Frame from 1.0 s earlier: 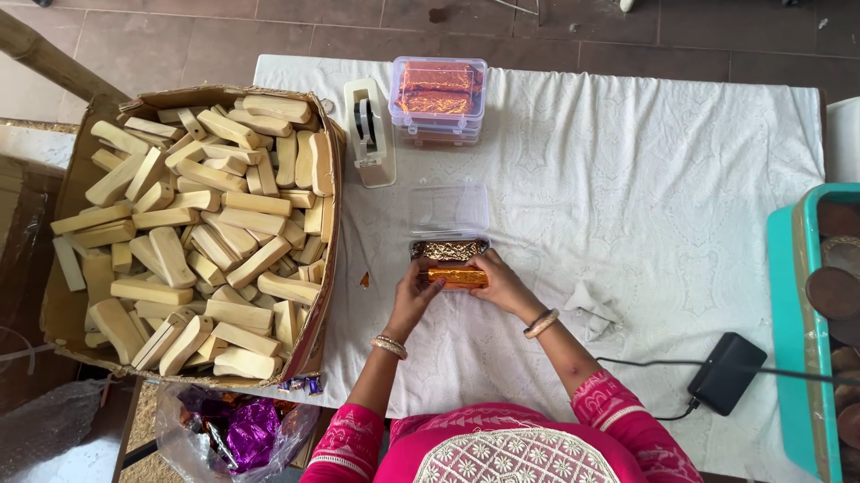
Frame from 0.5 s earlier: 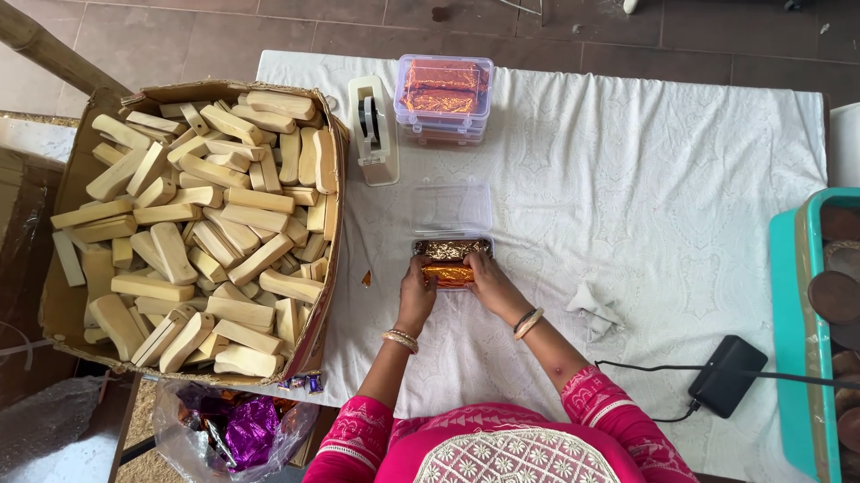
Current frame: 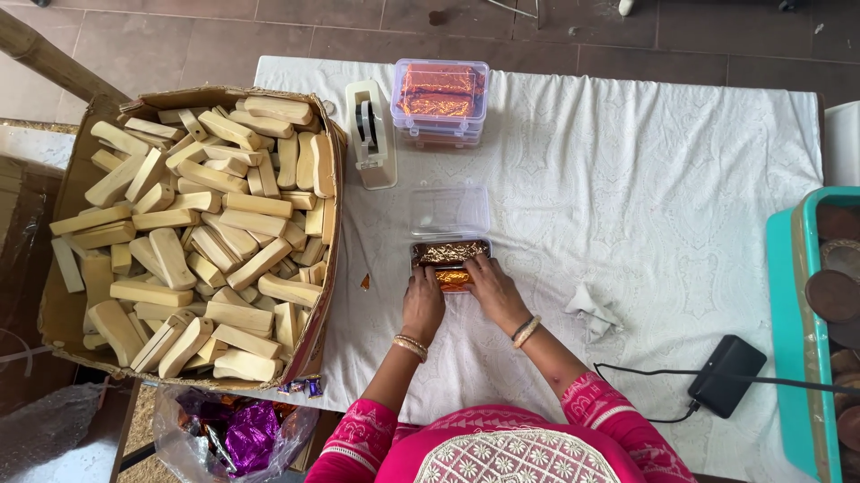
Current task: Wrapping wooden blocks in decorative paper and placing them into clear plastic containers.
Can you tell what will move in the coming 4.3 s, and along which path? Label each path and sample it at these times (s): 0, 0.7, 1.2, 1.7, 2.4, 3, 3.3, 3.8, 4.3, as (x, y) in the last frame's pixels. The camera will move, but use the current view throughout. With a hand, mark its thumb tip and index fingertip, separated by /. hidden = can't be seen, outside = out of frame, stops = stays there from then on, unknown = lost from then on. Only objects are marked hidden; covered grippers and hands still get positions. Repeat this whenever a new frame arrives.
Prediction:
orange foil-wrapped block: (451, 279) (476, 279) (538, 267) (547, 266) (538, 264) stops
clear plastic container with hinged lid: (450, 262) (476, 264) (542, 251) (547, 250) (547, 250) (541, 246) (540, 251) stops
dark brown foil-wrapped block: (450, 251) (477, 252) (543, 240) stops
small white cloth: (591, 311) (591, 311) hidden hidden hidden hidden hidden (589, 304) (531, 245)
left hand: (432, 290)/(430, 275) (444, 253)/(433, 242) (509, 231)/(500, 218) (534, 243)/(520, 228) (509, 229)/(507, 217) (498, 195)/(515, 206) (518, 262)/(507, 226) (512, 264)/(497, 231) (505, 265)/(492, 231)
right hand: (468, 283)/(469, 261) (519, 276)/(518, 255) (582, 267)/(589, 242) (577, 261)/(579, 245) (579, 267)/(581, 251) (585, 266)/(586, 254) (579, 266)/(582, 252) (583, 317)/(590, 292) (516, 265)/(532, 232)

